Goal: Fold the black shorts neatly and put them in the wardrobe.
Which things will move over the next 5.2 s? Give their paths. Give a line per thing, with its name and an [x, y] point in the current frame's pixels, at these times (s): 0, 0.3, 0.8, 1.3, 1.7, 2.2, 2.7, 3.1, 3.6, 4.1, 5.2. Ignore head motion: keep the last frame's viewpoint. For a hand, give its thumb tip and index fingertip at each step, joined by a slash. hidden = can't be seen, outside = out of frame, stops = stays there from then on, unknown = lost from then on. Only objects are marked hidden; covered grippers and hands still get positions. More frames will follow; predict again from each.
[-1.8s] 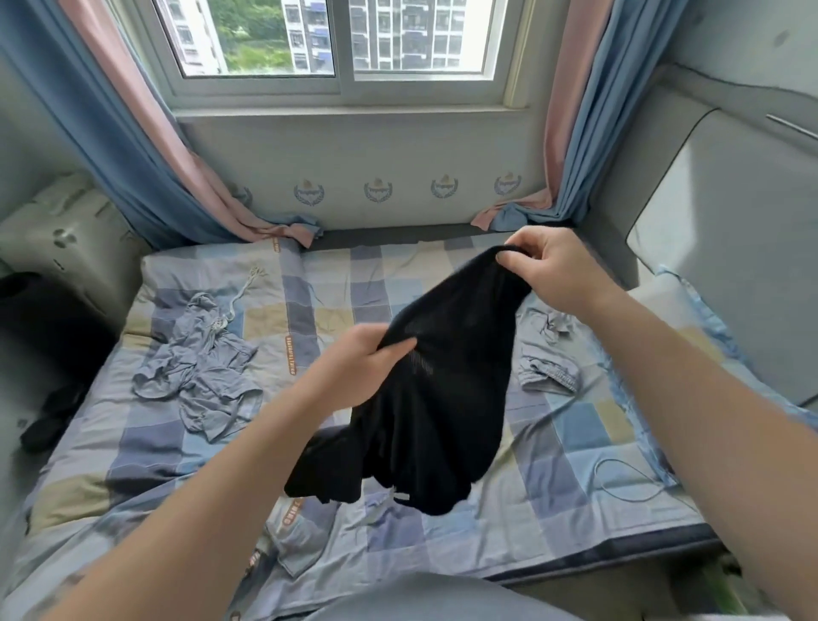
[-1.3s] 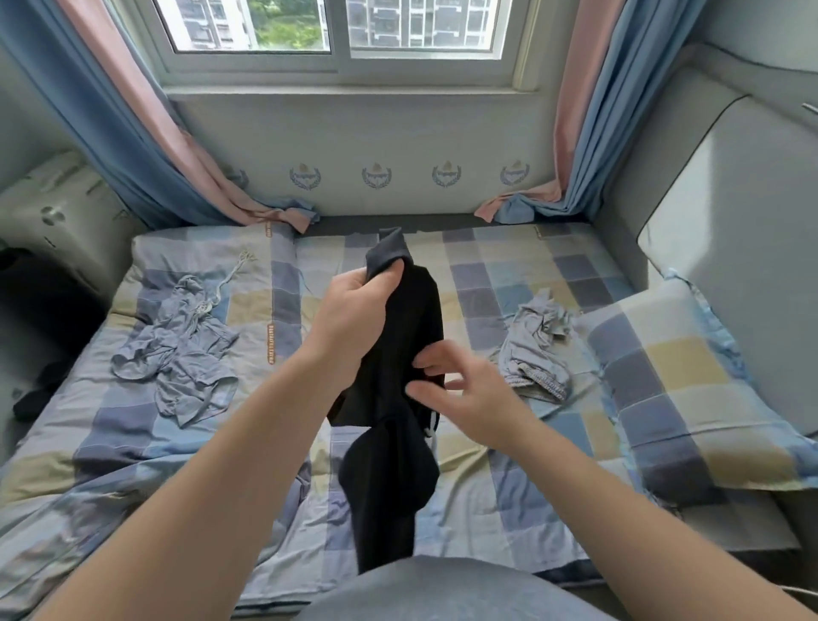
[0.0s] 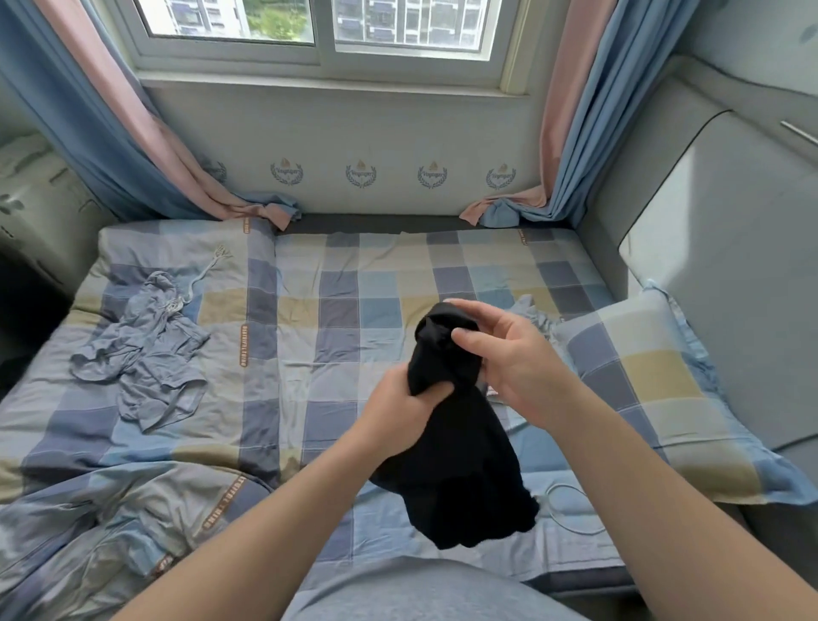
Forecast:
black shorts: [458, 435] [411, 390] [397, 407] [440, 367] [400, 400] [390, 413] [410, 436] [379, 451] [398, 449] [401, 439] [403, 438]
left hand: [450, 381]/[455, 369] [409, 334]/[412, 333] [372, 294]/[393, 321] [428, 389]/[416, 365] [401, 333]/[410, 333] [356, 372]/[381, 342] [362, 376]/[375, 368] [356, 360]/[379, 348] [277, 412]/[299, 405] [337, 429]/[333, 408] [385, 368]/[402, 359]
right hand: [451, 334]/[439, 310] [432, 399]/[430, 348] [422, 379]/[412, 374] [479, 315]/[466, 311] [434, 393]/[439, 348] [463, 351]/[457, 352] [502, 402]/[508, 393] [435, 395]/[429, 396] [497, 397]/[477, 389] [478, 408]/[475, 379] [423, 369]/[416, 361]

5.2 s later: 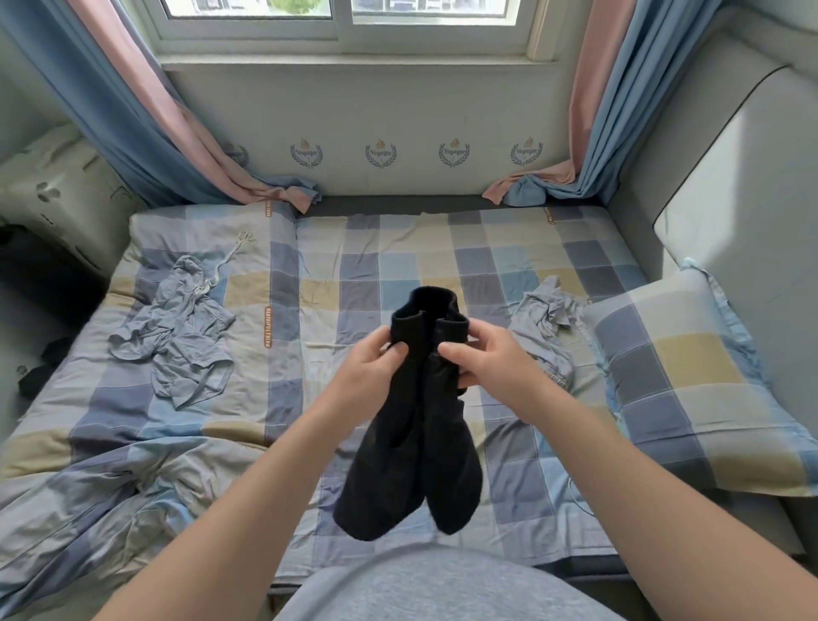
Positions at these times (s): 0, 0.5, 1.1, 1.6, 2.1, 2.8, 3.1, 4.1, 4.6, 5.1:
black shorts: [419, 416] [423, 373] [400, 435] [403, 311] [392, 419] [384, 518] [384, 502] [385, 502] [349, 593] outside
left hand: [401, 346]/[419, 337] [407, 353]/[420, 324] [381, 375]/[384, 361] [365, 308]/[374, 290] [361, 473]/[372, 465] outside/[351, 616] [362, 523]/[363, 518] [368, 497]/[345, 496] [321, 574]/[312, 570] [369, 574]/[375, 551]
right hand: [440, 347]/[434, 339] [466, 341]/[469, 294] [421, 375]/[420, 369] [421, 304]/[423, 291] [408, 480]/[408, 470] outside/[396, 617] [399, 505]/[407, 502] [398, 500]/[422, 499] [376, 581]/[388, 586] outside

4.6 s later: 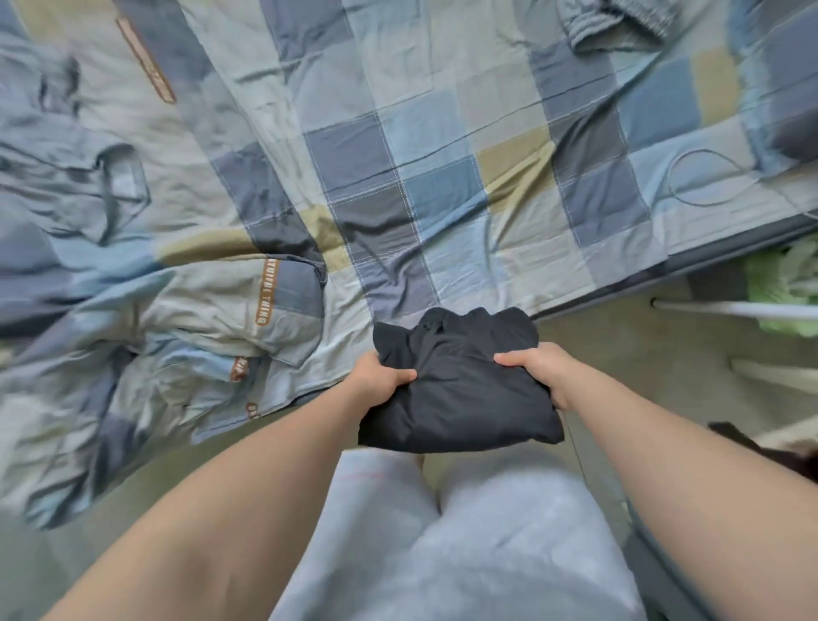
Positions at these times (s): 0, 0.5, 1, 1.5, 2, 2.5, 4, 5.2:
black shorts: [458, 382] [641, 489] outside outside outside outside outside outside
left hand: [417, 374]/[400, 369] [553, 399]/[545, 365] outside outside outside outside outside outside
right hand: [490, 364]/[499, 360] [702, 486]/[718, 466] outside outside outside outside outside outside

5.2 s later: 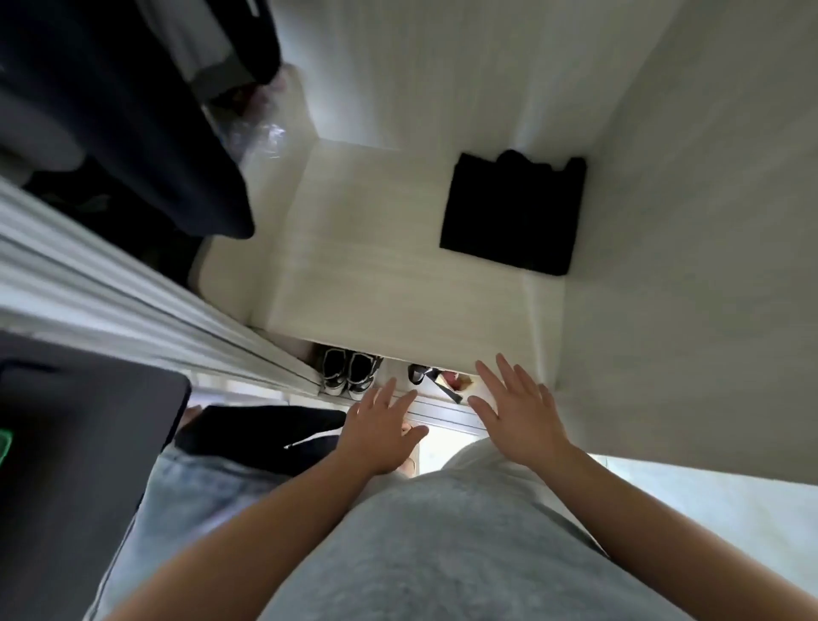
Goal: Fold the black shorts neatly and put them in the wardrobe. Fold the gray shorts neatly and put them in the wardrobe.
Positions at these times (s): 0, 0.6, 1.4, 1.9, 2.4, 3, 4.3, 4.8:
left hand: [425, 425]/[412, 386] [455, 590]/[402, 547] outside unknown
right hand: [474, 397]/[479, 361] [486, 558]/[455, 497] outside unknown

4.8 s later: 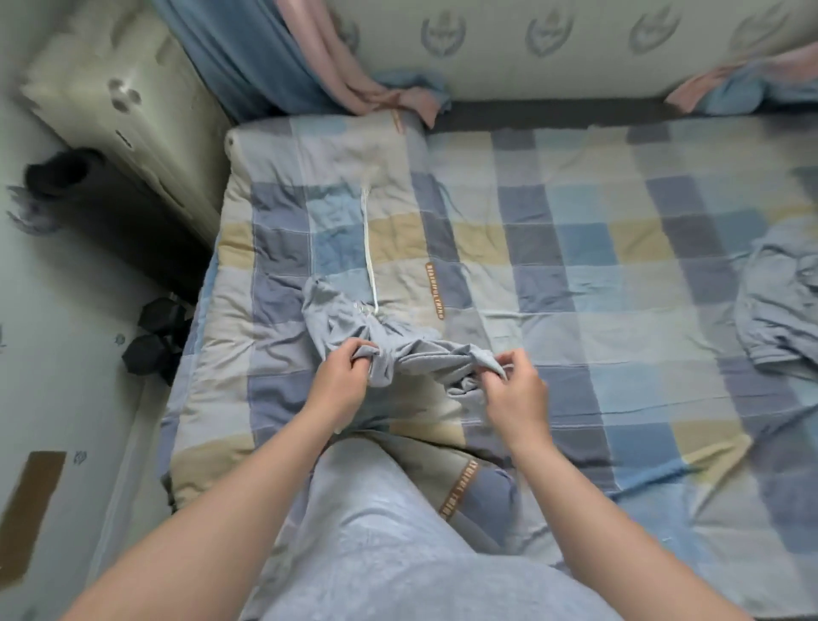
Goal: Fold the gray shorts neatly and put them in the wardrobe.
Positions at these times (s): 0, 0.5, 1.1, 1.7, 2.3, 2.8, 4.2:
gray shorts with white drawstring: [390, 343] [536, 470] outside [695, 505] [790, 412] [786, 463] [804, 567]
left hand: [362, 356]/[378, 354] [534, 493]/[537, 444] outside unknown
right hand: [482, 368]/[488, 369] outside unknown

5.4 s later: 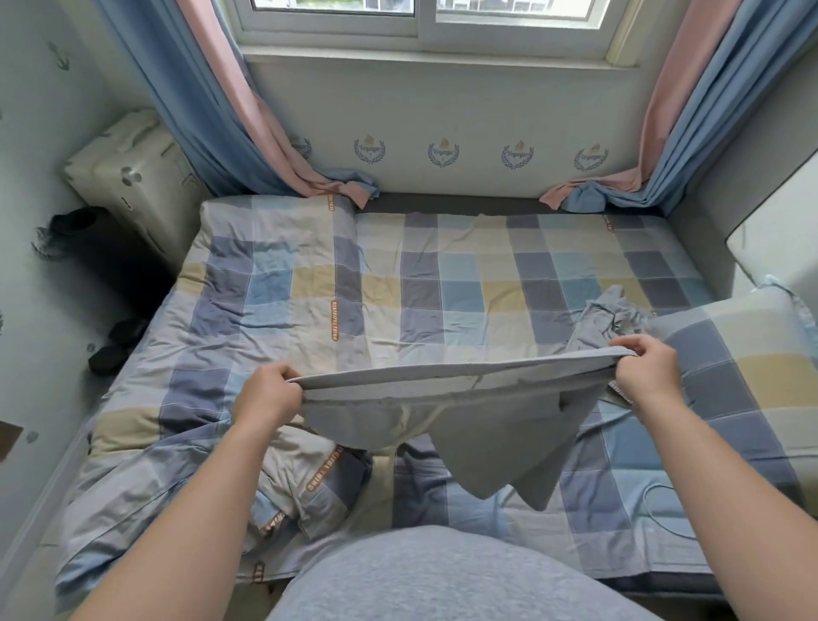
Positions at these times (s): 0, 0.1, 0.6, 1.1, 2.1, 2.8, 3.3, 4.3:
gray shorts with white drawstring: [467, 412] [461, 415] [434, 410] [427, 408] [445, 387] [422, 401] [437, 415] [472, 309]
left hand: [284, 393]/[301, 391] [274, 392]/[294, 389] [264, 397]/[274, 381] [278, 372]/[281, 363] [323, 334]/[330, 344] [430, 372]/[440, 330] [423, 355]/[432, 332] [408, 267]/[423, 257]
right hand: [628, 366]/[610, 348] [631, 370]/[611, 352] [624, 372]/[605, 354] [590, 352]/[589, 348] [579, 321]/[580, 331] [465, 355]/[439, 352] [504, 397]/[485, 344] [511, 289]/[516, 262]

